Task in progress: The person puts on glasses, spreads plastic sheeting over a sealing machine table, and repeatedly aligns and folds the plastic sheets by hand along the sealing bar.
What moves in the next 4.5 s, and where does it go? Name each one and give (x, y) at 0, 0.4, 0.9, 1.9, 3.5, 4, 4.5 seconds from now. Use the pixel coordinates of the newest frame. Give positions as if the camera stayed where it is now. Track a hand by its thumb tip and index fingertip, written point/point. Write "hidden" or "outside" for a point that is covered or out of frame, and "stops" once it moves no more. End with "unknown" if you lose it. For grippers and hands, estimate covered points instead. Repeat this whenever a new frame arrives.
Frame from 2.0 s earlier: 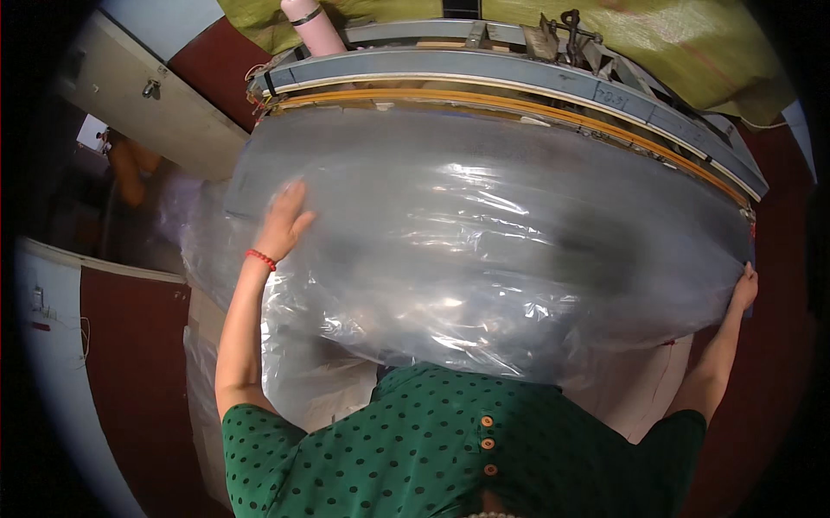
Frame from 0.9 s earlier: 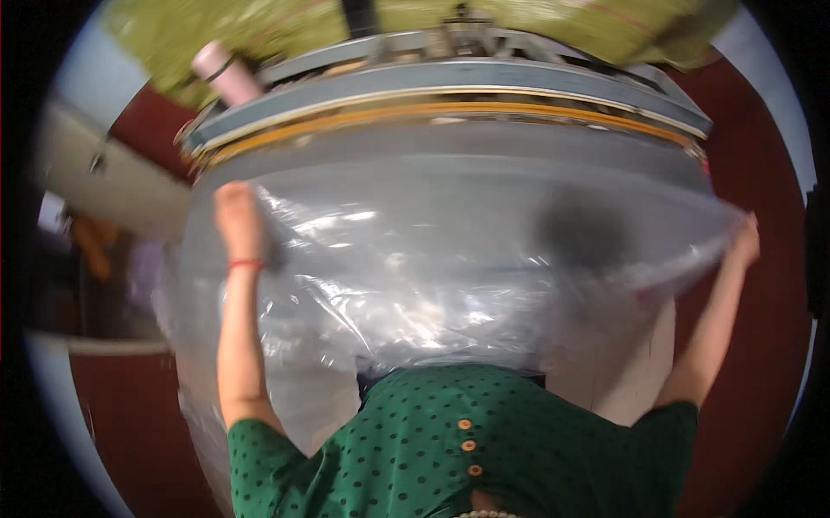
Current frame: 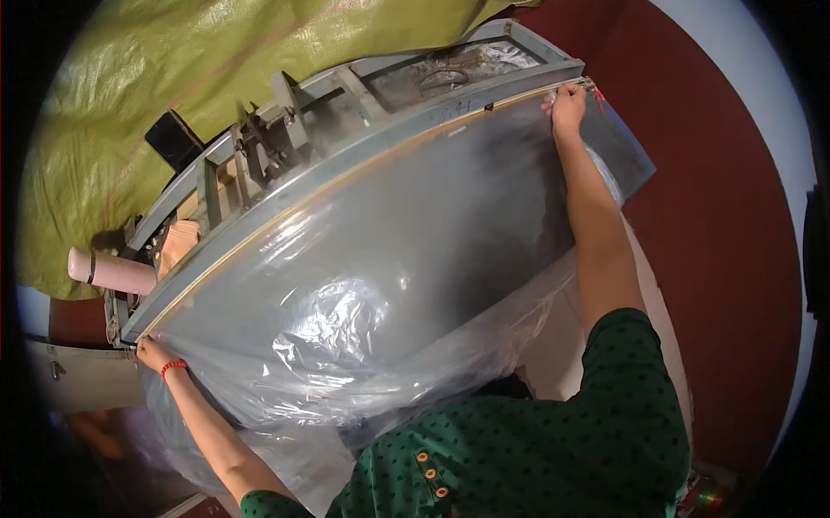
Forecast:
large clear plastic sheet: (383, 278) (366, 304) (311, 410) (329, 375) (458, 343) (364, 463) (371, 386)
left hand: (145, 329)/(150, 326) (156, 338)/(159, 338) (196, 429)/(192, 424) (94, 391)/(86, 395) (414, 513)/(437, 503) unknown
right hand: (559, 83)/(558, 89) (577, 106)/(577, 108) (269, 335)/(240, 297) (654, 153)/(656, 156) (639, 155)/(642, 156) (627, 149)/(631, 149) (626, 146)/(633, 148)

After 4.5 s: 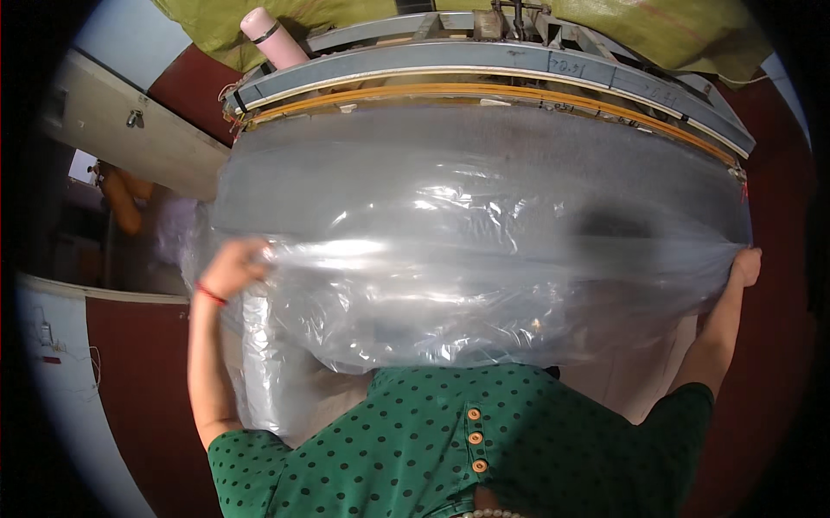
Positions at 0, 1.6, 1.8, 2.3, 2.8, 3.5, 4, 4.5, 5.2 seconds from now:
large clear plastic sheet: (460, 278) (480, 260) (523, 223) (526, 195) (494, 200) (403, 260) (418, 281) (511, 238) (556, 259)
left hand: (259, 271)/(264, 254) (343, 152)/(338, 149) (298, 117)/(304, 121) (269, 114)/(271, 118) (271, 120)/(274, 119) (253, 257)/(256, 252) (176, 223)/(179, 214) (241, 161)/(229, 157) (633, 356)/(654, 330)
right hand: (750, 245)/(753, 252) (781, 301)/(777, 297) (777, 244)/(777, 244) (718, 155)/(720, 164) (728, 142)/(732, 145) (433, 133)/(440, 133) (766, 281)/(766, 292) (749, 244)/(752, 252) (750, 240)/(749, 243)

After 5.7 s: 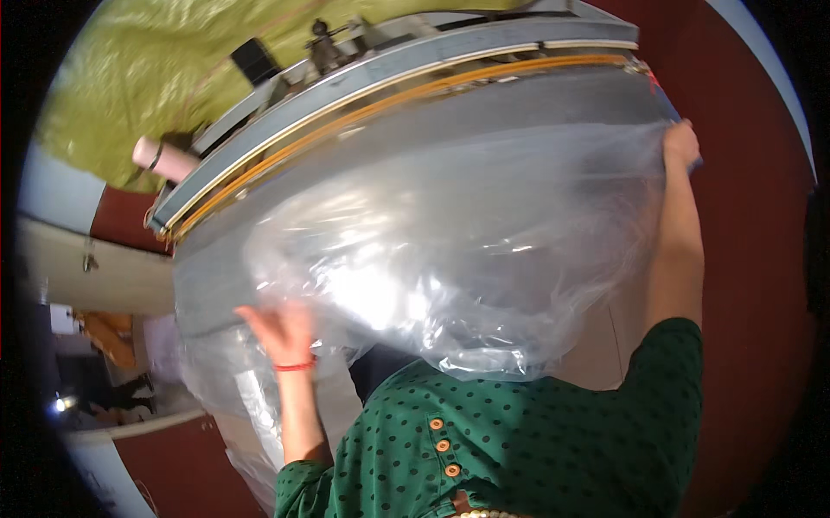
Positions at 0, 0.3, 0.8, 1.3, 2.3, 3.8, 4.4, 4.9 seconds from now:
large clear plastic sheet: (447, 259) (397, 271) (384, 290) (388, 272) (388, 261) (403, 217) (417, 197) (391, 218)
left hand: (239, 311)/(261, 271) (201, 321)/(183, 292) (244, 342)/(247, 336) (236, 231)/(220, 221) (258, 236)/(249, 232) (187, 221)/(195, 220) (186, 224)/(191, 228) (181, 241)/(188, 260)
right hand: (675, 124)/(682, 127) (674, 123)/(681, 129) (677, 122)/(685, 126) (679, 124)/(686, 127) (680, 122)/(686, 129) (683, 85)/(679, 93) (616, 59)/(618, 64) (620, 65)/(624, 65)

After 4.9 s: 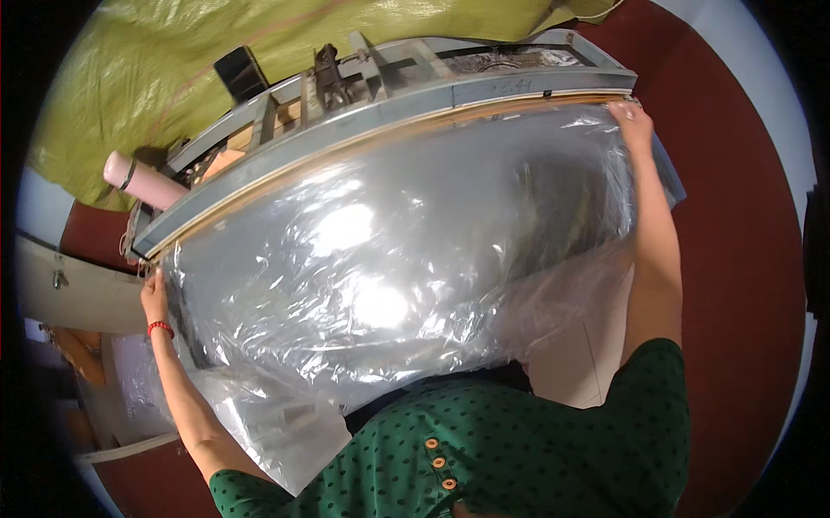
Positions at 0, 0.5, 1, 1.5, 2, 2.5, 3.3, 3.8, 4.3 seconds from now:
large clear plastic sheet: (396, 259) (367, 339) (311, 387) (334, 354) (332, 308) (438, 284) (472, 317) (359, 358) (359, 289)
left hand: (160, 262)/(167, 281) (246, 280)/(253, 283) (267, 307)/(254, 323) (197, 356)/(194, 351) (167, 300)/(152, 292) (183, 233)/(189, 230) (510, 425)/(526, 420) (118, 446)/(101, 418) (194, 314)/(191, 282)
right hand: (624, 108)/(628, 108) (563, 129)/(566, 103) (289, 312)/(289, 315) (509, 142)/(504, 137) (668, 157)/(668, 158) (651, 152)/(652, 152) (652, 152)/(651, 156) (650, 153)/(652, 154) (658, 154)/(659, 158)

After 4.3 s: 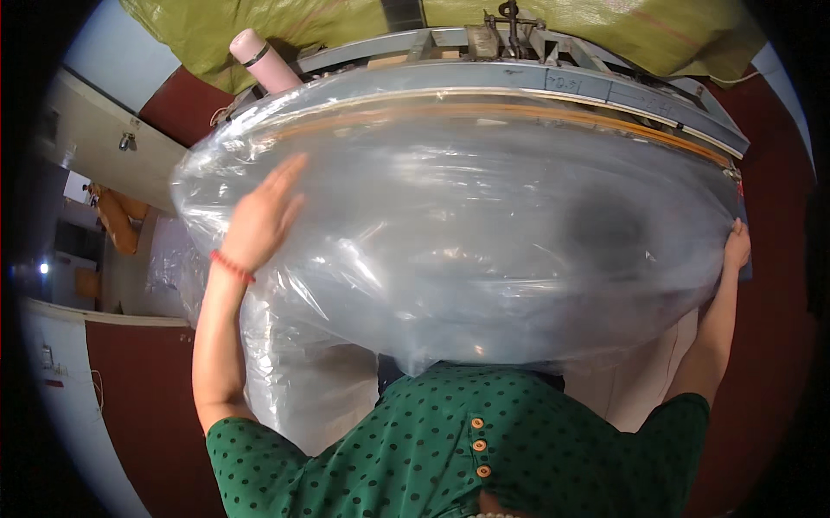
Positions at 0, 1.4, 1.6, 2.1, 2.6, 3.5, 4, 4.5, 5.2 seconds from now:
large clear plastic sheet: (454, 240) (516, 230) (512, 226) (517, 221) (446, 238) (478, 275) (482, 264) (471, 263) (470, 270)
left hand: (277, 206)/(287, 174) (279, 135)/(285, 142) (275, 132)/(278, 139) (268, 137)/(277, 135) (225, 182)/(218, 182) (409, 342)/(413, 327) (243, 281)/(249, 284) (235, 266)/(242, 253) (319, 294)/(317, 251)
right hand: (739, 219)/(738, 224) (724, 171)/(724, 174) (706, 150)/(704, 156) (728, 161)/(727, 161) (495, 100)/(504, 87) (711, 210)/(715, 216) (711, 209)/(714, 216) (710, 212)/(713, 217) (722, 234)/(725, 240)

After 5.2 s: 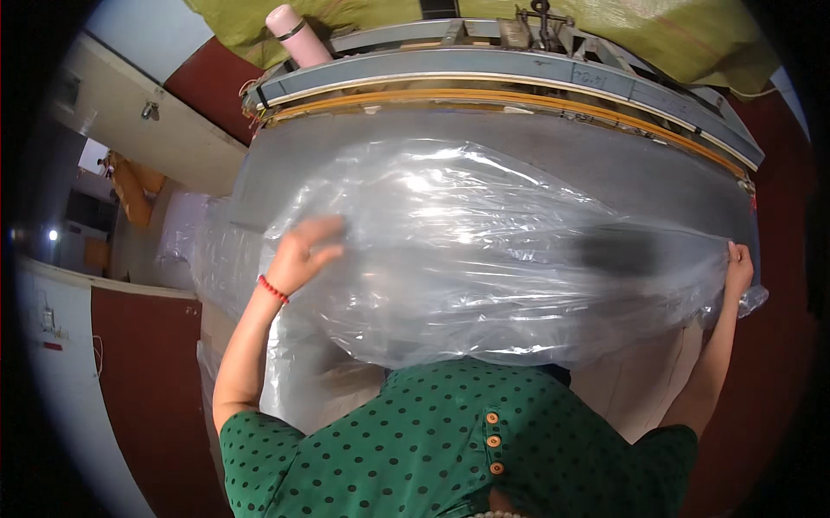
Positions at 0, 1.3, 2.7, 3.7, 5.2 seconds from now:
large clear plastic sheet: (486, 259) (489, 251) (511, 242) (516, 211) (498, 286)
left hand: (339, 263)/(341, 220) (340, 136)/(346, 147) (363, 123)/(362, 122) (300, 115)/(302, 117) (452, 244)/(438, 223)
right hand: (733, 243)/(736, 250) (734, 242)/(737, 251) (758, 262)/(757, 259) (714, 154)/(713, 158) (545, 87)/(530, 104)

